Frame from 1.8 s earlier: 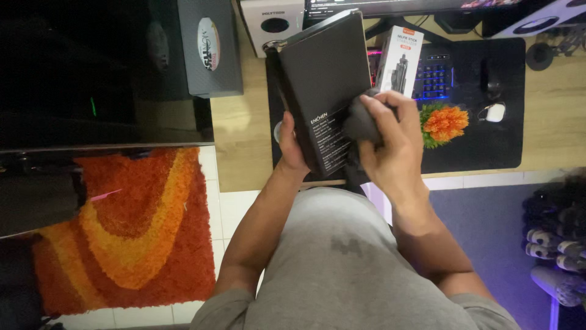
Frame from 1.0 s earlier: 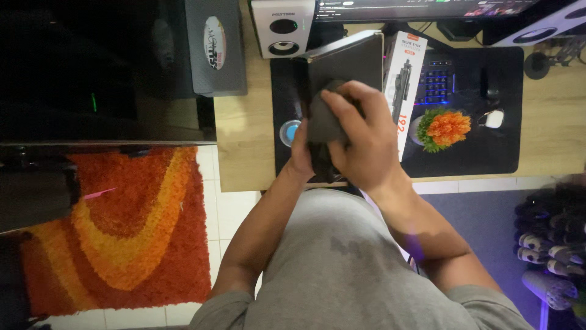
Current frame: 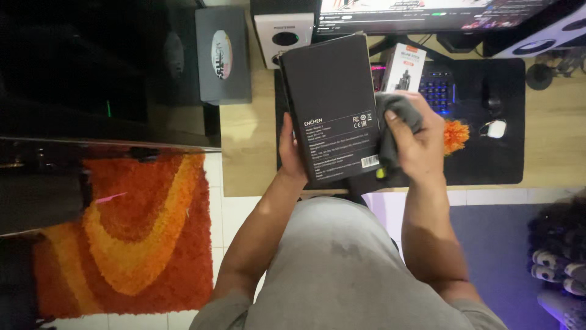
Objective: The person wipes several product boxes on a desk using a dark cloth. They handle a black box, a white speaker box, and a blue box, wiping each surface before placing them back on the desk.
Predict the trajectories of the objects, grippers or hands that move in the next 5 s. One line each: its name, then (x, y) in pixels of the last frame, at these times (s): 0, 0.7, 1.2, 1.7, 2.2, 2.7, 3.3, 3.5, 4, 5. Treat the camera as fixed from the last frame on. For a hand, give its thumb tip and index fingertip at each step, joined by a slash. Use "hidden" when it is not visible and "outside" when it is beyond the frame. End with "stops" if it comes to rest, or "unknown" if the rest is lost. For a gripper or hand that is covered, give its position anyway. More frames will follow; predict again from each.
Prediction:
black Enchen trimmer box: (330, 110) (337, 100) (347, 98) (343, 98) (338, 96) (302, 85) (278, 75) (273, 71) (276, 77) (312, 133)
dark grey cloth: (396, 133) (447, 132) (409, 148) (386, 177) (408, 135) (373, 124) (316, 166) (323, 170) (354, 160) (324, 131)
left hand: (285, 116)/(328, 112) (300, 110)/(328, 95) (321, 117)/(346, 101) (318, 119)/(337, 109) (313, 114)/(335, 97) (274, 106)/(301, 87) (255, 97)/(279, 80) (249, 97)/(274, 82) (246, 105)/(274, 98) (276, 123)/(293, 98)
right hand: (389, 113)/(387, 100) (441, 124)/(463, 97) (405, 147)/(417, 125) (382, 177)/(385, 163) (404, 131)/(417, 110) (371, 119)/(381, 97) (320, 163)/(315, 143) (327, 174)/(318, 149) (352, 174)/(356, 143) (324, 142)/(306, 112)

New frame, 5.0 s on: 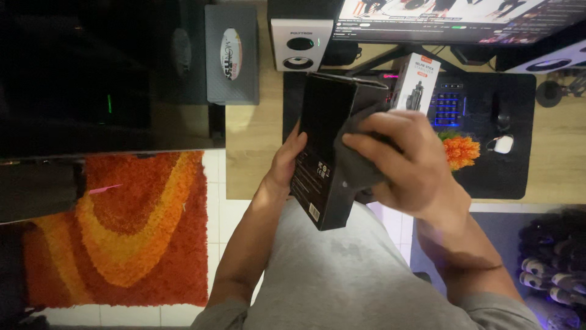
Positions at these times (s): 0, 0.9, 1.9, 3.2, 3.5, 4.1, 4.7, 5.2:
black Enchen trimmer box: (337, 147) (322, 125) (323, 112) (324, 135) (326, 130) (313, 110) (323, 121) (324, 129)
dark grey cloth: (364, 154) (360, 154) (351, 188) (385, 110) (380, 108) (336, 178) (371, 139) (395, 104)
left hand: (303, 135)/(319, 110) (292, 118)/(311, 97) (289, 145)/(315, 118) (279, 152)/(320, 129) (281, 148)/(322, 127) (263, 135)/(299, 116) (269, 142)/(303, 122) (273, 146)/(308, 131)
right hand: (360, 164)/(350, 135) (360, 155)/(354, 132) (340, 191)/(340, 170) (386, 111)/(387, 86) (383, 117)/(383, 87) (342, 187)/(327, 161) (378, 152)/(366, 119) (393, 99)/(396, 74)

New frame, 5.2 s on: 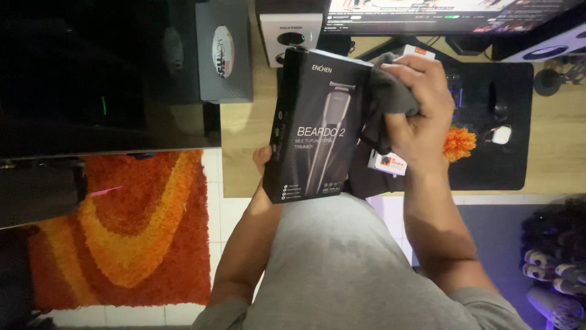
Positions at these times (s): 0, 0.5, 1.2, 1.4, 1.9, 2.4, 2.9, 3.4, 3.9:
black Enchen trimmer box: (319, 126) (296, 97) (316, 97) (307, 101) (315, 119) (326, 137) (325, 145) (327, 148) (343, 137)
dark grey cloth: (389, 99) (359, 147) (370, 175) (366, 182) (351, 187) (362, 157) (393, 105) (404, 130) (415, 125)
left hand: (267, 145)/(302, 129) (251, 122)/(284, 103) (261, 112)/(295, 99) (273, 120)/(295, 109) (275, 125)/(291, 103) (285, 136)/(306, 120) (289, 141)/(314, 123) (289, 169)/(285, 109) (313, 174)/(292, 126)
right hand: (387, 94)/(389, 68) (358, 145)/(354, 123) (350, 186)/(362, 161) (346, 191)/(353, 169) (344, 203)/(339, 177) (352, 172)/(353, 142) (393, 112)/(392, 83) (405, 115)/(383, 93) (393, 145)/(388, 105)

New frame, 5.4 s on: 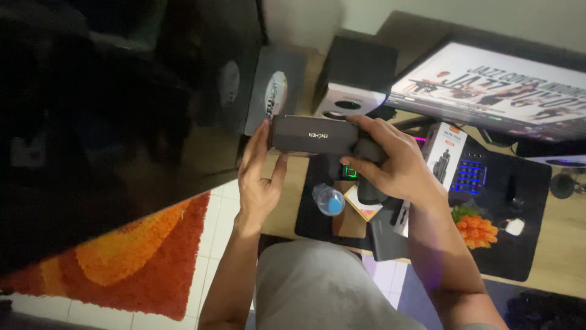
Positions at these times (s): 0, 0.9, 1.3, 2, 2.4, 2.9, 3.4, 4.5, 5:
black Enchen trimmer box: (314, 137) (295, 58) (303, 33) (311, 23) (312, 22) (313, 33) stops
dark grey cloth: (370, 167) (342, 67) (346, 33) (344, 25) (341, 22) (343, 33) stops
left hand: (284, 155)/(264, 125) (268, 80)/(249, 46) (281, 57)/(263, 29) (290, 44)/(278, 20) (293, 42)/(283, 19) (298, 52)/(286, 30) (299, 55)/(287, 36) (299, 52)/(289, 32) (295, 71)/(282, 50)
right hand: (345, 164)/(352, 117) (323, 73)/(329, 24) (328, 37)/outside (331, 22)/outside (333, 23)/outside (332, 28)/(337, 15) (332, 26)/(337, 19) (334, 26)/(340, 18) (336, 21)/(343, 8)

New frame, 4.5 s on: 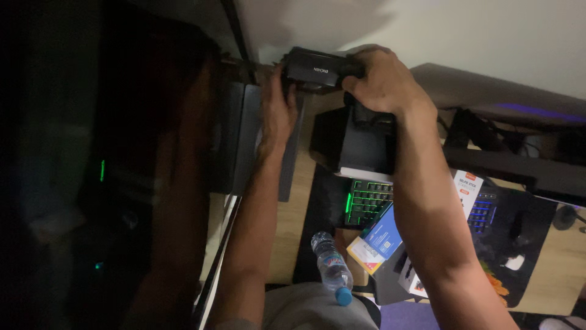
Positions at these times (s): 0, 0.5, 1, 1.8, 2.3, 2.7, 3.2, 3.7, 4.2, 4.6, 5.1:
dark grey cloth: (363, 96) (364, 95) (394, 144) (401, 287) (374, 315) outside outside outside outside outside outside
left hand: (293, 88)/(280, 65) (290, 119)/(272, 97) (285, 182)/(267, 160) (292, 195)/(274, 170) (353, 323)/(335, 270) outside/(343, 286) outside outside outside outside (237, 320)/(228, 327)
right hand: (349, 84)/(355, 64) (352, 81)/(362, 58) (383, 124)/(388, 92) (389, 261)/(394, 238) (396, 299)/(383, 281) outside/(381, 321) outside/(378, 313) outside outside outside outside

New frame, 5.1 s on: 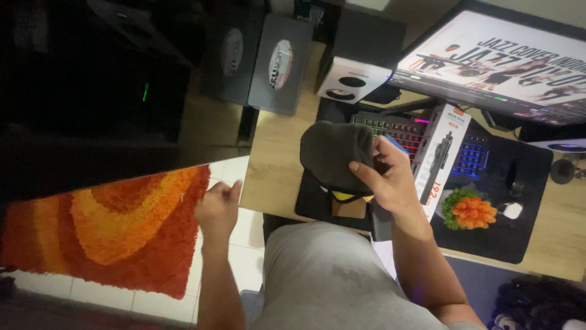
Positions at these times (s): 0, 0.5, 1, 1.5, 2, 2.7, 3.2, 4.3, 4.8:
dark grey cloth: (336, 158) (332, 152) (326, 145) (343, 146) (353, 137) (343, 118) (384, 84) (366, 45) (351, 35)
left hand: (239, 185)/(232, 197) (339, 190)/(321, 140) (278, 148)/(273, 127) (267, 138)/(286, 124) (294, 128)/(293, 118) (349, 131)/(336, 102) (327, 102)/(325, 88) (326, 65)/(320, 54) (325, 68)/(319, 53)
right hand: (354, 166)/(360, 158) (361, 135)/(345, 143) (355, 142)/(358, 134) (380, 135)/(383, 138) (391, 140)/(392, 128) (342, 179)/(352, 116) (394, 101)/(407, 70) (349, 71)/(364, 39) (338, 60)/(345, 27)

